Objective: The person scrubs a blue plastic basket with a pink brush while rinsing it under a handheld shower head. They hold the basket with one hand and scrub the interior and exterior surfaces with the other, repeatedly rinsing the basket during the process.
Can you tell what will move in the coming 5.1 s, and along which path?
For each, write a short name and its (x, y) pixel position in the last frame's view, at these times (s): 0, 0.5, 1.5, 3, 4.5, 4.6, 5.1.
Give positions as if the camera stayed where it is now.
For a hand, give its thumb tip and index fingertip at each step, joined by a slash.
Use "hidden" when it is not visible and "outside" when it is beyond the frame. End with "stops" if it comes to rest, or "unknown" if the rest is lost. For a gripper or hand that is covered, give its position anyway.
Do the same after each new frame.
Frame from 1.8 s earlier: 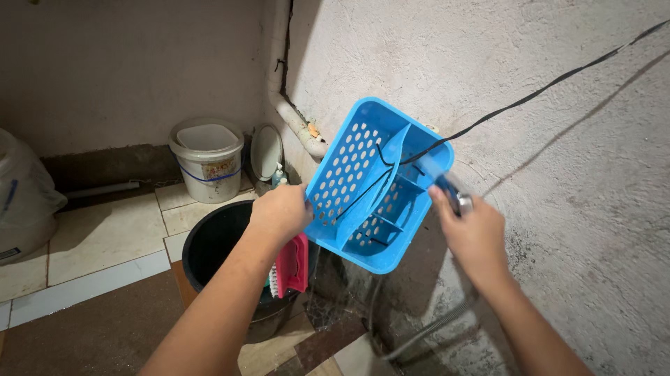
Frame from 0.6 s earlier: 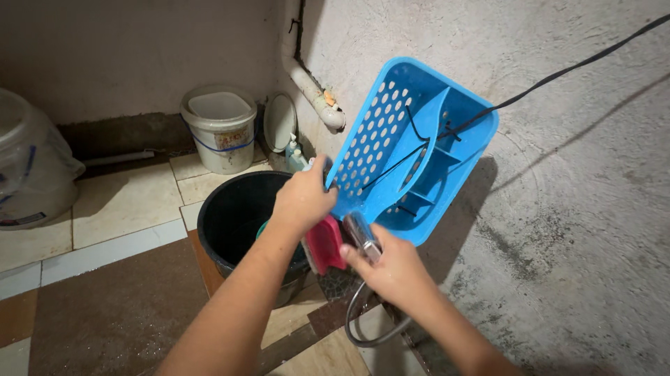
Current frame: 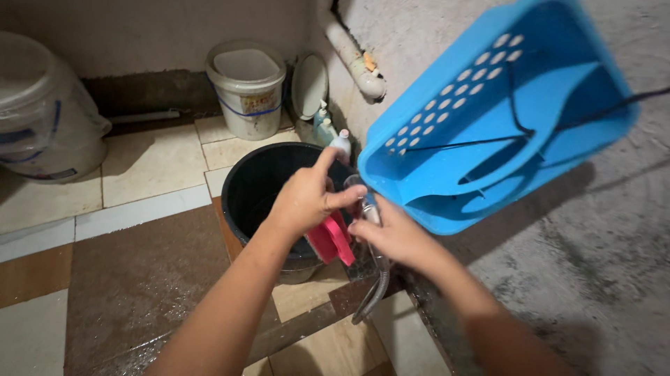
blue plastic basket: (500, 125) (508, 116) (507, 130) (502, 151) (509, 151) (511, 158) (495, 159)
pink scrub brush: (330, 238) (330, 307) (316, 204) (336, 157) (347, 178) (353, 184) (345, 196)
chrome shower head with hose: (364, 204) (355, 184) (259, 99) (245, 120) (296, 147) (291, 172) (281, 200)
left hand: (363, 194)/(342, 164) (369, 264)/(348, 265) (296, 144)/(299, 163) (298, 144)/(305, 161) (297, 188)/(293, 189) (292, 196)/(286, 191) (274, 234)/(273, 227)
right hand: (354, 227)/(354, 213) (340, 196)/(342, 189) (357, 217)/(365, 205) (338, 209)/(337, 157) (333, 190)/(376, 153) (340, 196)/(377, 160) (341, 205)/(367, 169)

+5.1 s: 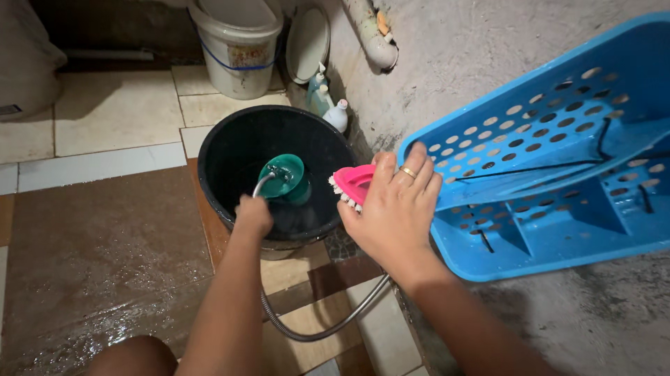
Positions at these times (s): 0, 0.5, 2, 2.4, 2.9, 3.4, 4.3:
blue plastic basket: (550, 162) (565, 164) (568, 221) (560, 182) (544, 181) (536, 186) (542, 192)
pink scrub brush: (354, 185) (357, 188) (521, 359) (457, 258) (455, 299) (458, 295) (467, 309)
chrome shower head with hose: (273, 175) (275, 174) (300, 224) stops
left hand: (264, 211)/(263, 204) (272, 220)/(275, 202) (453, 270)/(414, 187) (442, 246)/(397, 153) (436, 267)/(414, 188) (444, 248)/(409, 179) (438, 235)/(409, 167)
right hand: (348, 195)/(385, 156) (346, 200)/(386, 157) (540, 354)/(538, 299) (462, 260)/(477, 244) (464, 273)/(473, 264) (463, 260)/(459, 257) (480, 277)/(470, 257)

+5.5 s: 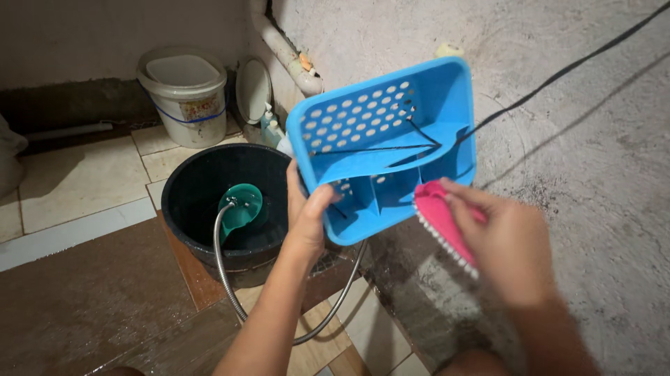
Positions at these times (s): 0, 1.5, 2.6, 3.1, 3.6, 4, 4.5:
blue plastic basket: (383, 149) (396, 149) (393, 145) (386, 146) (406, 159) (397, 154) (404, 170)
pink scrub brush: (446, 225) (383, 183) (382, 182) (477, 219) (384, 251) (363, 255) (380, 247)
left hand: (329, 189)/(311, 153) (339, 176)/(314, 146) (337, 178)/(311, 145) (330, 176)/(315, 143) (342, 202)/(304, 143) (344, 208)/(295, 145) (366, 211)/(304, 152)
right hand: (446, 208)/(437, 196) (362, 215)/(360, 211) (354, 210)/(353, 212) (480, 205)/(480, 181) (398, 247)/(384, 218) (371, 230)/(366, 219) (392, 265)/(388, 234)

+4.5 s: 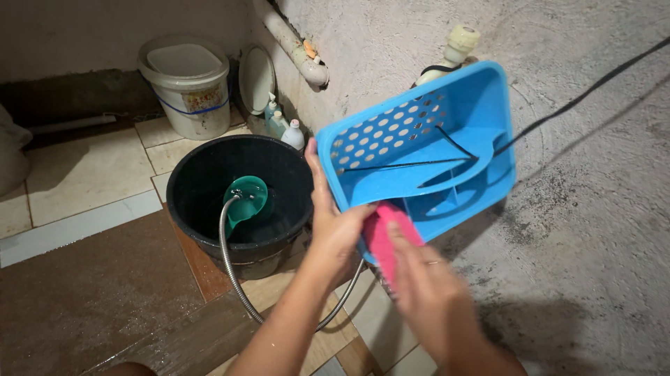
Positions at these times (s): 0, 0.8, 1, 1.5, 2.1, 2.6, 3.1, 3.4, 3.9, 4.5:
blue plastic basket: (417, 159) (414, 155) (408, 152) (434, 144) (435, 150) (435, 155) (434, 156) (439, 158) (437, 155) (436, 160)
pink scrub brush: (392, 240) (447, 249) (464, 234) (439, 219) (411, 202) (420, 183) (428, 180) (411, 188) (437, 190) (435, 188)
left hand: (376, 203)/(309, 142) (377, 182)/(316, 113) (370, 179)/(304, 103) (425, 175)/(374, 95) (411, 171)/(379, 98) (407, 174)/(377, 102) (403, 176)/(375, 106) (405, 179)/(377, 107) stops
right hand: (405, 259)/(400, 227) (456, 257)/(456, 237) (479, 239)/(483, 213) (411, 222)/(413, 214) (410, 205)/(413, 197) (406, 210)/(409, 210) (410, 210)/(408, 207) (411, 214)/(406, 212) (416, 208)/(410, 202) (414, 216)/(406, 214)

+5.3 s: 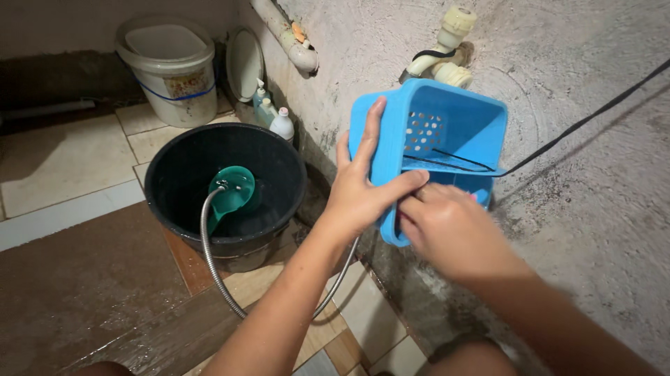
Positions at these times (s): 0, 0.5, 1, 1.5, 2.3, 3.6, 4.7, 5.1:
blue plastic basket: (431, 157) (429, 162) (428, 162) (416, 151) (424, 164) (405, 152) (407, 161) (409, 163)
pink scrub brush: (428, 200) (432, 211) (402, 212) (417, 205) (415, 213) (412, 214) (385, 210) (396, 214)
left hand: (416, 182)/(372, 105) (414, 188)/(375, 102) (372, 186)/(352, 117) (366, 179)/(359, 91) (380, 189)/(378, 104) (356, 193)/(345, 109) (363, 195)/(353, 116) (368, 203)/(352, 125)
right hand: (402, 218)/(401, 206) (433, 248)/(404, 217) (428, 256)/(398, 205) (446, 248)/(400, 232) (446, 254)/(405, 238) (440, 254)/(405, 241) (417, 249)/(377, 234) (420, 257)/(382, 238)

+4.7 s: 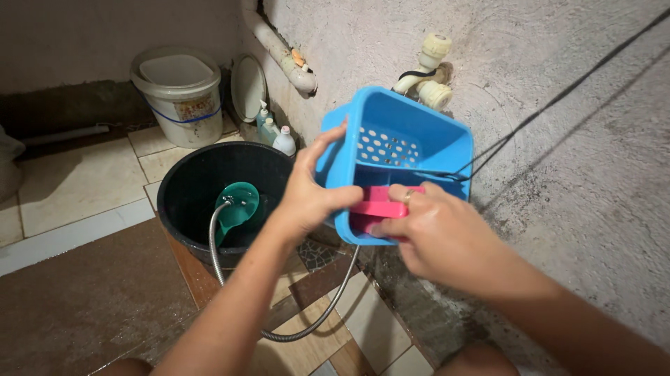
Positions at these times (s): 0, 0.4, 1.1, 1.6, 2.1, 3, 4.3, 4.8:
blue plastic basket: (398, 164) (400, 166) (398, 165) (398, 172) (398, 175) (392, 171) (391, 158) (409, 147)
pink scrub brush: (380, 209) (390, 212) (393, 214) (395, 213) (393, 210) (403, 214) (413, 202) (414, 187)
left hand: (360, 196)/(348, 126) (364, 203)/(348, 134) (363, 204)/(346, 134) (367, 210)/(343, 142) (364, 209)/(337, 144) (360, 211)/(327, 145) (363, 196)/(336, 128) (380, 179)/(365, 119)
right hand: (410, 244)/(374, 232) (413, 250)/(378, 234) (403, 247)/(372, 233) (412, 250)/(378, 233) (411, 245)/(373, 228) (427, 250)/(396, 237) (442, 230)/(411, 227) (432, 220)/(402, 209)

